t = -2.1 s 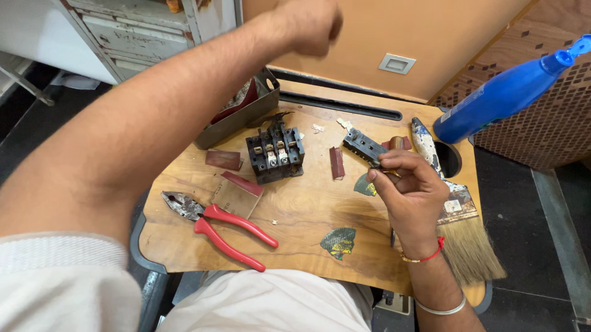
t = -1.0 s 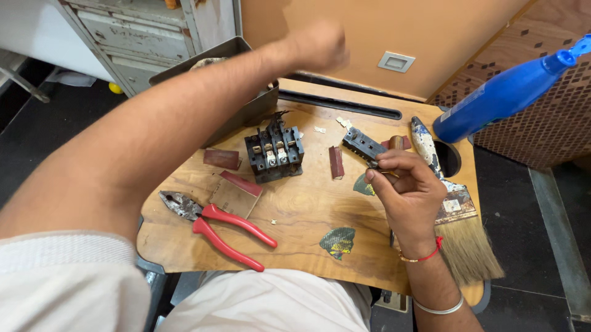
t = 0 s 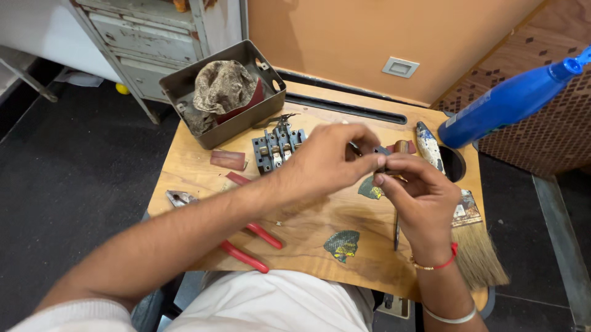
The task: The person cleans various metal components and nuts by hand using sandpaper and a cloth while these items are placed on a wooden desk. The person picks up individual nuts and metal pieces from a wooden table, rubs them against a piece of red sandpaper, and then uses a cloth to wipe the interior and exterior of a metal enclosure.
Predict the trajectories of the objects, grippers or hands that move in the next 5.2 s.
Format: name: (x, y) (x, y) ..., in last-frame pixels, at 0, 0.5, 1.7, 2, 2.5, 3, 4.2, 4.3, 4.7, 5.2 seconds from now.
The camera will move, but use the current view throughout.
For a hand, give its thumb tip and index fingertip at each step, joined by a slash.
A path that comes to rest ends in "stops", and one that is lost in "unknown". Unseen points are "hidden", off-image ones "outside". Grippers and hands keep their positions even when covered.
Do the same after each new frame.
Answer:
small metal screw with round head: hidden hidden hidden hidden hidden hidden (365, 181) (364, 181) (355, 194) (336, 196)
silver square metal nut: hidden hidden hidden hidden hidden (338, 188) hidden hidden (330, 176) (330, 176)
left hand: (378, 161)/(375, 149) (360, 179)/(368, 172) (353, 187)/(363, 186) (356, 191)/(363, 196) (350, 190)/(353, 195) (341, 195)/(331, 190) (334, 193)/(325, 187) (326, 192)/(322, 185) (348, 201)/(345, 195) (334, 204)/(337, 202)
right hand: (382, 178)/(388, 163) (373, 192)/(377, 168) (367, 198)/(376, 181) (364, 199)/(374, 188) (366, 195)/(380, 190) (363, 178)/(365, 168) (366, 188)/(373, 171) (366, 187)/(377, 169) (362, 198)/(373, 178) (358, 186)/(359, 179)

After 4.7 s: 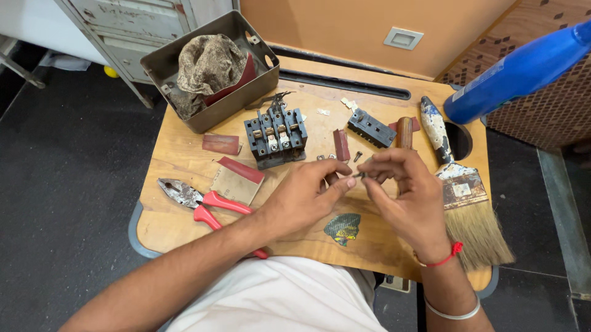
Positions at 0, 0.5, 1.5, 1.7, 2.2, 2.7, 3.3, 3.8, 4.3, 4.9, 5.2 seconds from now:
narrow folded red sandpaper strip: (342, 145) (342, 145) (372, 163) (378, 168) hidden hidden (364, 176) (358, 172) (354, 168) (356, 160) (356, 160)
small metal screw with round head: (358, 175) (337, 179) (340, 183) (342, 184) hidden hidden (353, 171) (356, 176) hidden hidden hidden
left hand: (350, 183)/(347, 177) (335, 187)/(338, 185) (336, 192)/(335, 182) (336, 193)/(336, 185) (352, 196)/(352, 187) (353, 187)/(359, 176) (351, 182)/(351, 171) (347, 185)/(351, 174) (343, 180)/(345, 167) (350, 186)/(345, 184) (353, 196)/(347, 190)
right hand: (366, 179)/(377, 158) (360, 167)/(362, 159) (377, 173)/(358, 155) (380, 162)/(369, 166) (373, 167)/(364, 190) (384, 156)/(367, 177) (394, 163)/(370, 176) (398, 154)/(378, 167) (351, 171)/(364, 163) (365, 155)/(365, 158) (367, 156)/(366, 157)

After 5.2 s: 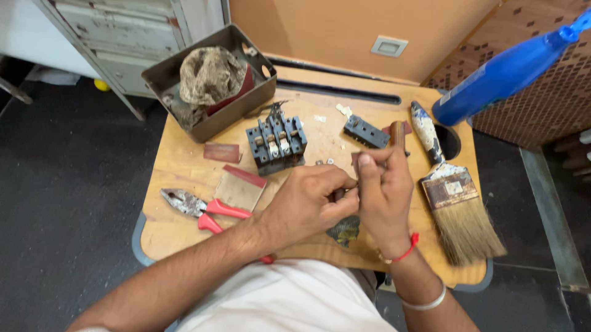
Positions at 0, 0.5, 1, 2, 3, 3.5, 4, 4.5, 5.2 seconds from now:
narrow folded red sandpaper strip: (356, 162) (353, 164) (358, 168) (351, 198) (355, 181) (357, 191) (351, 193) (345, 195) (357, 210)
left hand: (354, 196)/(349, 190) (354, 197)/(347, 193) (346, 195)/(340, 187) (343, 180)/(338, 203) (351, 188)/(339, 186) (342, 184)/(332, 183) (350, 203)/(342, 190) (339, 195)/(332, 185) (344, 197)/(333, 193)
right hand: (365, 159)/(364, 160) (360, 158)/(359, 161) (372, 169)/(367, 170) (368, 178)/(366, 185) (366, 171)/(360, 175) (368, 171)/(364, 174) (359, 165)/(353, 170) (354, 177)/(348, 182) (358, 188)/(351, 185)

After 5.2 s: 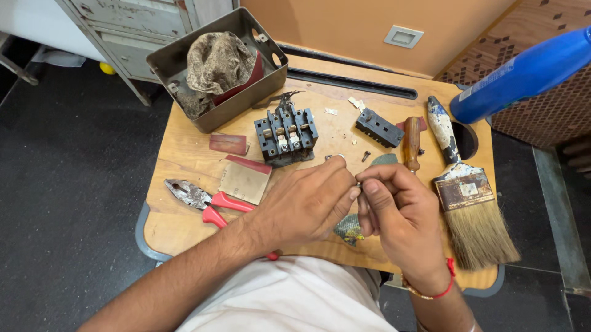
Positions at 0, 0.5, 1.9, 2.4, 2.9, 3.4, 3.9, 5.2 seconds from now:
narrow folded red sandpaper strip: (371, 212) (365, 178) (364, 182) (335, 143) (310, 110) stops
large red sandpaper with tan backing: (245, 179) (245, 179) (245, 179) (245, 179) hidden hidden hidden (284, 176)
small metal screw with round head: (358, 184) hidden hidden (323, 175) (284, 160) (297, 161) (265, 155) (265, 171)
left hand: (354, 195)/(342, 189) (362, 203)/(354, 200) (356, 200)/(353, 194) (317, 183)/(314, 178) (279, 165)/(279, 159) (290, 168)/(289, 164) (261, 162)/(258, 157) (257, 178)/(267, 177)
right hand: (369, 184)/(361, 181) (376, 170)/(373, 164) (381, 172)/(383, 166) (380, 136)/(381, 127) (392, 99)/(400, 60) (349, 92)/(349, 80) (312, 71)/(301, 43) (307, 187)/(318, 158)

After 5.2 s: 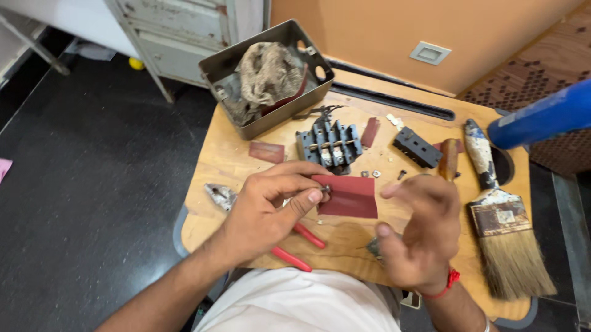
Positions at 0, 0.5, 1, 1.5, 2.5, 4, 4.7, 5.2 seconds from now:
large red sandpaper with tan backing: (348, 196) (391, 200) (456, 204) (403, 200) (412, 216) (424, 215) (412, 240) (420, 217)
small metal screw with round head: (326, 189) (373, 194) (391, 196) (392, 206) hidden (395, 211) stops
left hand: (319, 195)/(326, 194) (367, 204)/(372, 199) (382, 203)/(385, 195) (382, 217)/(385, 206) (377, 220)/(383, 208) (375, 226)/(387, 210) (387, 212)/(386, 210) (387, 215)/(387, 212)
right hand: (374, 211)/(392, 184) (404, 186)/(399, 176) (482, 183)/(458, 175) (413, 175)/(421, 178) (414, 191)/(419, 185) (430, 193)/(419, 183) (401, 212)/(407, 201) (421, 188)/(426, 184)

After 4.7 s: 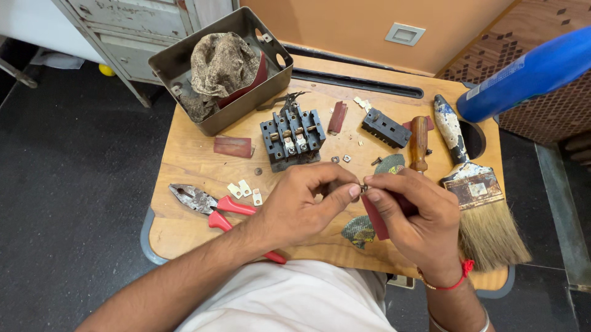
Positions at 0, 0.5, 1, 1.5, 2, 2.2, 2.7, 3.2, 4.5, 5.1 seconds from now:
large red sandpaper with tan backing: (377, 216) (380, 192) (383, 183) (387, 192) (380, 199) (377, 202) (378, 192) (382, 202) (389, 223) (392, 217)
left hand: (354, 192)/(355, 190) (354, 195)/(356, 192) (357, 196)/(359, 194) (364, 203)/(367, 204) (354, 198)/(355, 199) (352, 189)/(354, 189) (350, 214)/(360, 204) (346, 210)/(358, 188) (357, 202)/(357, 196) (348, 194)/(350, 199)
right hand: (369, 191)/(374, 179) (384, 164)/(389, 160) (386, 162)/(389, 156) (381, 164)/(385, 160) (378, 174)/(383, 171) (377, 177)/(383, 173) (374, 164)/(376, 161) (380, 176)/(379, 172) (366, 205)/(372, 187) (386, 197)/(386, 180)

